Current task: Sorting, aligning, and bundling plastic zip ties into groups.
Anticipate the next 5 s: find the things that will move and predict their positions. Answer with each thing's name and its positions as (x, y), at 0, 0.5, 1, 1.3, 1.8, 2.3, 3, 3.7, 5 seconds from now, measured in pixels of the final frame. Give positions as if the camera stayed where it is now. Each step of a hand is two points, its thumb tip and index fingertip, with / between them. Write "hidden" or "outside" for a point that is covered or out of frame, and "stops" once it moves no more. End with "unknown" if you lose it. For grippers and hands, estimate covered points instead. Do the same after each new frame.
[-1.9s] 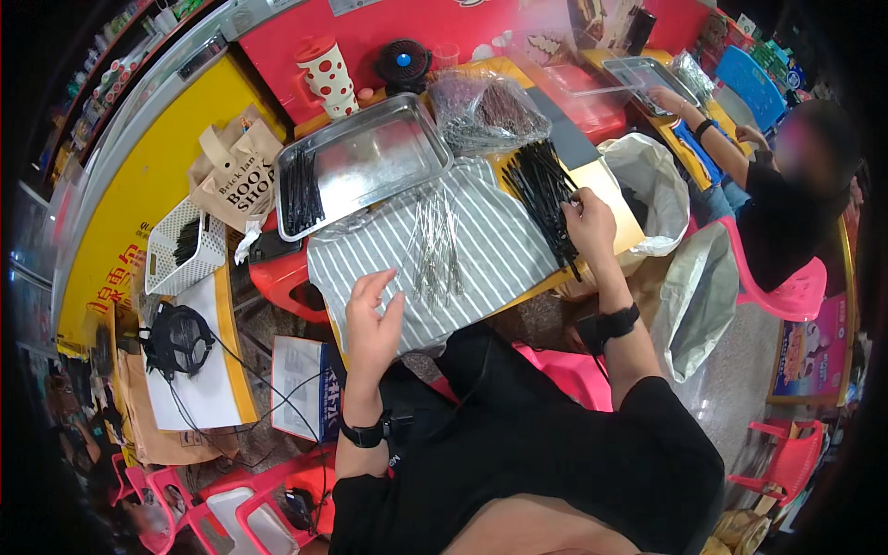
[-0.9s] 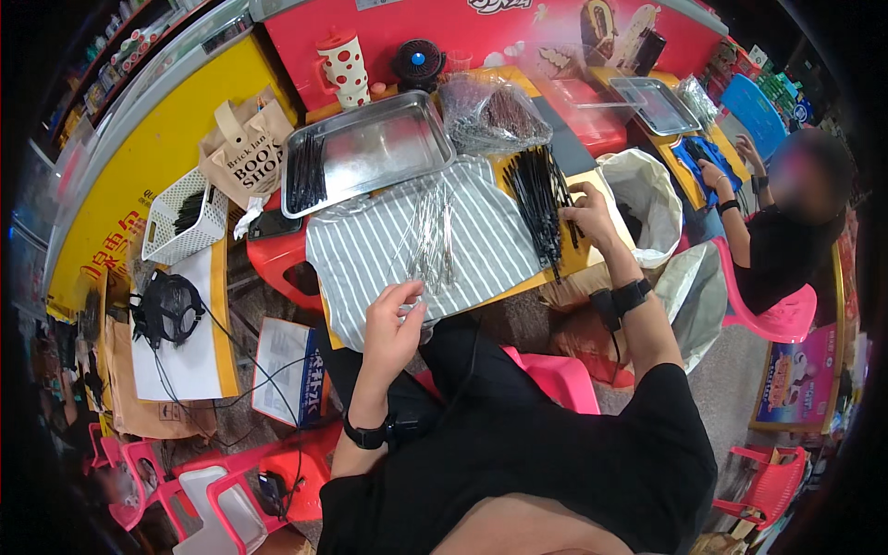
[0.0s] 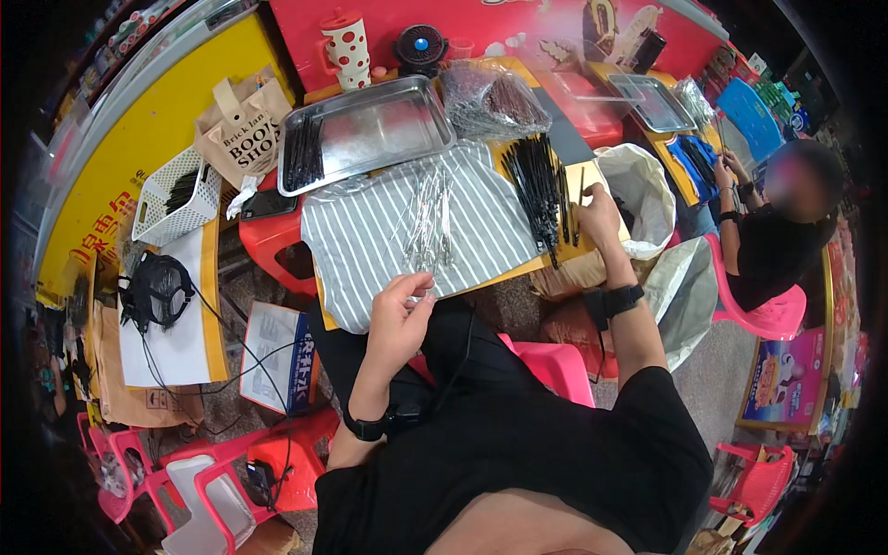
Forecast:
black hinged plastic strip: (580, 197) (579, 200) (477, 241) (435, 247) (399, 245) (408, 243) (398, 244) (420, 258) (435, 268)
thin silver wire: hidden hidden hidden hidden (452, 226) (457, 237) (462, 219) (439, 274) (444, 274)
left hand: (430, 297)/(431, 276) (433, 299)/(435, 280) (480, 289)/(495, 283) (438, 304)/(447, 294) (417, 301)/(418, 287) (422, 300)/(423, 284) (424, 298)/(422, 285) (435, 309)/(430, 272) (404, 321)/(410, 303)
right hand: (580, 207)/(587, 196) (582, 222)/(592, 210) (488, 264)/(496, 237) (445, 268)/(445, 257) (457, 233)/(462, 210) (461, 235)/(466, 236) (466, 214)/(469, 203) (444, 262)/(446, 252) (467, 225)/(463, 239)

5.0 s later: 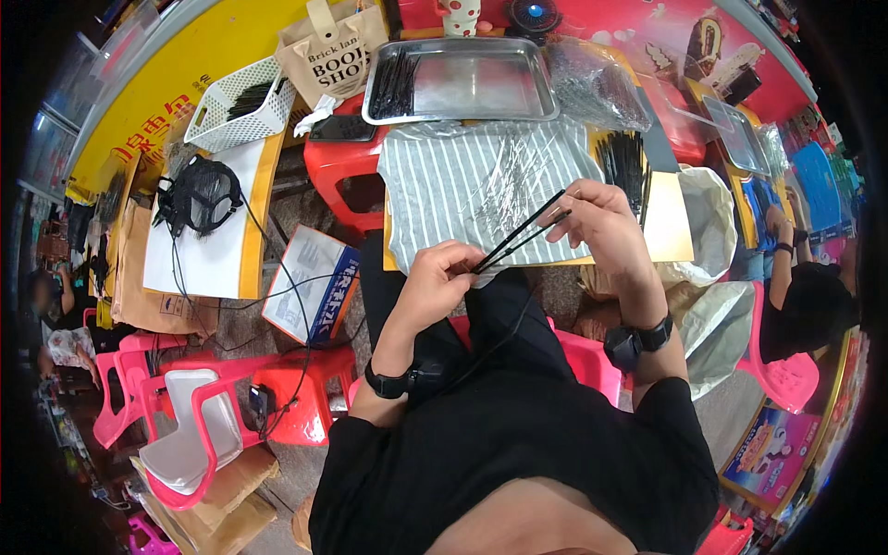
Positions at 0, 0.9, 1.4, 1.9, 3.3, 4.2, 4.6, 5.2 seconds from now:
black hinged plastic strip: (647, 194) (647, 194) (647, 194) (647, 194) (645, 194) (480, 211) (464, 204) (471, 201)
thin silver wire: hidden hidden hidden hidden hidden hidden (538, 193) (541, 225)
left hand: (467, 279)/(479, 262) (500, 273)/(510, 267) (502, 273)/(508, 267) (504, 264)/(507, 261) (454, 175)/(457, 159) (491, 242)/(497, 245) (474, 252)/(481, 235) (482, 249)/(487, 228)
right hand: (564, 198)/(557, 211) (566, 214)/(555, 224) (565, 216)/(554, 212) (518, 248)/(526, 233) (639, 224)/(650, 214) (555, 223)/(555, 213) (547, 204)/(546, 198) (561, 235)/(549, 231)

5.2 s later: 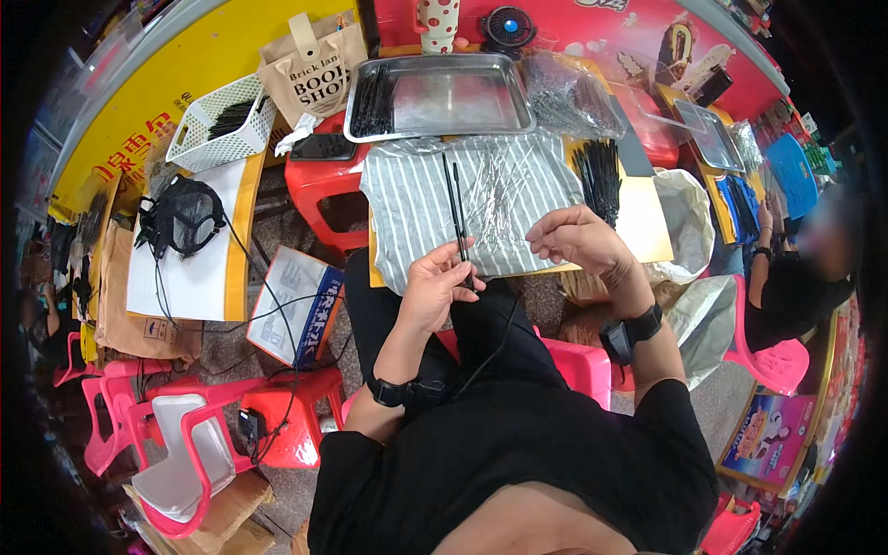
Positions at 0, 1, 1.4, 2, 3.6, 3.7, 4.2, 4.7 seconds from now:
black hinged plastic strip: (457, 215) (454, 220) (474, 216) (481, 215) (503, 224) (503, 224) (509, 235) (505, 240)
thin silver wire: (524, 236) (541, 210) (557, 214) (566, 209) (513, 259) (514, 258) (521, 254) (513, 257)
left hand: (468, 262)/(472, 242) (470, 266)/(469, 259) (483, 270)/(483, 258) (490, 272)/(490, 257) (499, 287)/(506, 253) (500, 286)/(507, 253) (468, 288)/(481, 269) (492, 273)/(500, 273)
right hand: (544, 244)/(533, 241) (557, 198)/(552, 199) (566, 210)/(562, 210) (575, 206)/(576, 202) (524, 234)/(520, 230) (525, 234)/(520, 232) (552, 205)/(542, 218) (542, 216)/(530, 224)

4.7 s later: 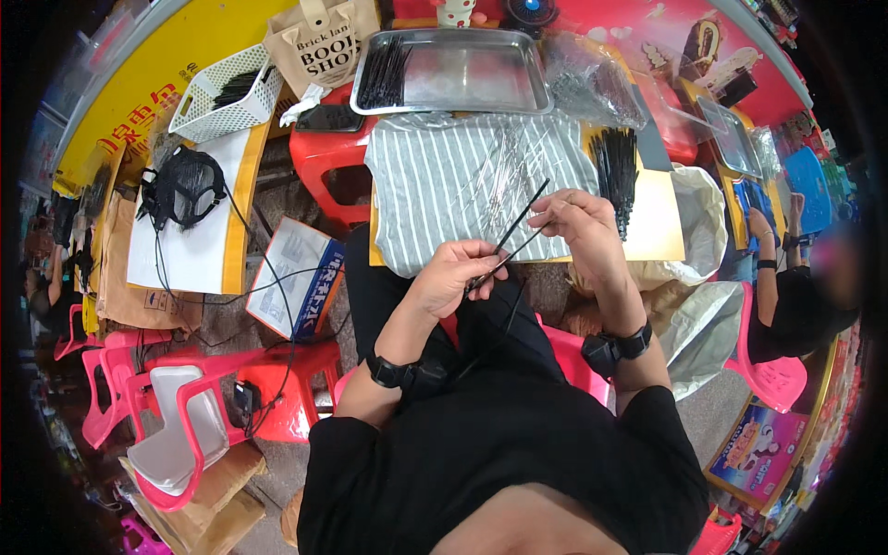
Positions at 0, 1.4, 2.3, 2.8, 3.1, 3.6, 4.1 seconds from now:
black hinged plastic strip: (512, 229) (512, 226) (457, 167) (380, 68) hidden hidden hidden
black hinged plastic strip: hidden hidden hidden hidden hidden (610, 186) (619, 214)
left hand: (497, 261)/(505, 261) (496, 260)/(501, 259) (445, 213)/(451, 197) (368, 87)/(365, 79) (419, 118)/(421, 101) (509, 223)/(514, 212) (550, 247)/(557, 247)
right hand: (553, 206)/(540, 213) (543, 219)/(535, 216) (527, 247)/(527, 226) (613, 238)/(616, 233) (628, 210)/(635, 209) (610, 194)/(620, 192) (618, 240)/(624, 235)

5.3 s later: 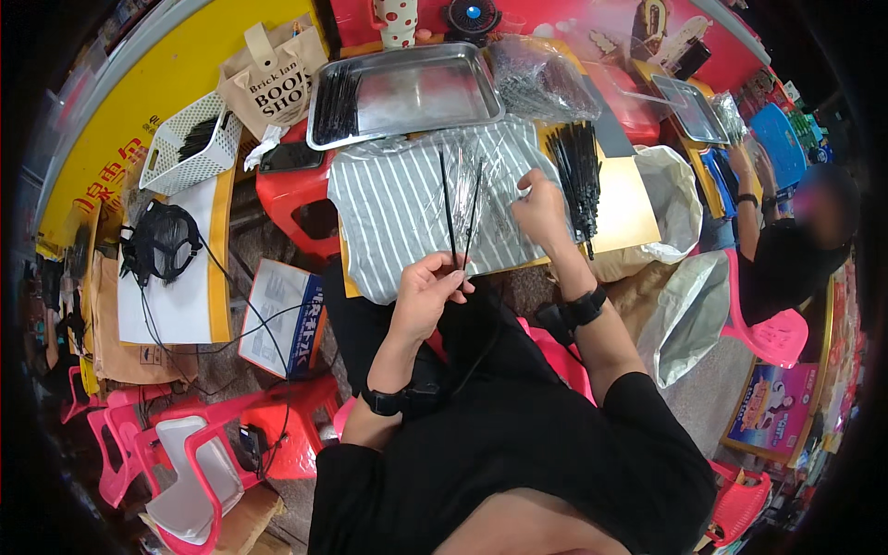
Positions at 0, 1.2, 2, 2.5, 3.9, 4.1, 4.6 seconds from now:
black hinged plastic strip: (452, 219) (468, 226) (475, 227) (491, 235) (483, 241) (475, 238) (434, 196)
thin silver wire: (513, 198) (496, 254) (495, 260) (500, 248) (497, 258) (498, 259) hidden
left hand: (461, 272)/(468, 262) (482, 287)/(492, 255) (482, 291)/(494, 263) (449, 285)/(460, 266) (474, 282)/(476, 270) (472, 280)/(472, 266) (425, 243)/(429, 208)
right hand: (523, 202)/(524, 188) (515, 234)/(513, 218) (504, 245)/(502, 229) (547, 196)/(537, 210) (496, 263)/(497, 247) (491, 265)/(496, 247) (510, 251)/(517, 219)

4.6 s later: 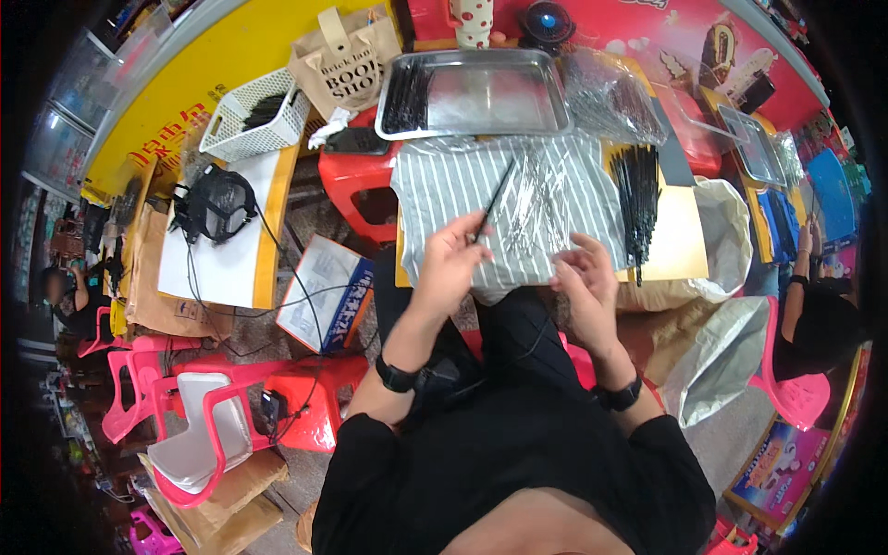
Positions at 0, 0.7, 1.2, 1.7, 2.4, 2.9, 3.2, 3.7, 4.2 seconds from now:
black hinged plastic strip: hidden hidden (646, 192) (666, 209) (612, 272) (548, 233) (572, 248) (523, 256) (510, 240)
black hinged plastic strip: hidden hidden hidden hidden (653, 255) (651, 222) hidden hidden hidden
left hand: (480, 247)/(488, 212) (430, 122)/(430, 102) (530, 267)/(538, 252) (554, 282)/(564, 268) (606, 295)/(615, 294) (539, 291)/(547, 275) (524, 298)/(532, 282) (519, 297)/(527, 286) (512, 292)/(517, 280)
right hand: (561, 267)/(572, 236) (661, 236)/(666, 232) (643, 206)/(654, 195) (654, 220)/(656, 223) (619, 284)/(617, 281) (625, 275)/(633, 269) (547, 275)/(553, 272) (539, 257)/(536, 259) (573, 206)/(575, 192)

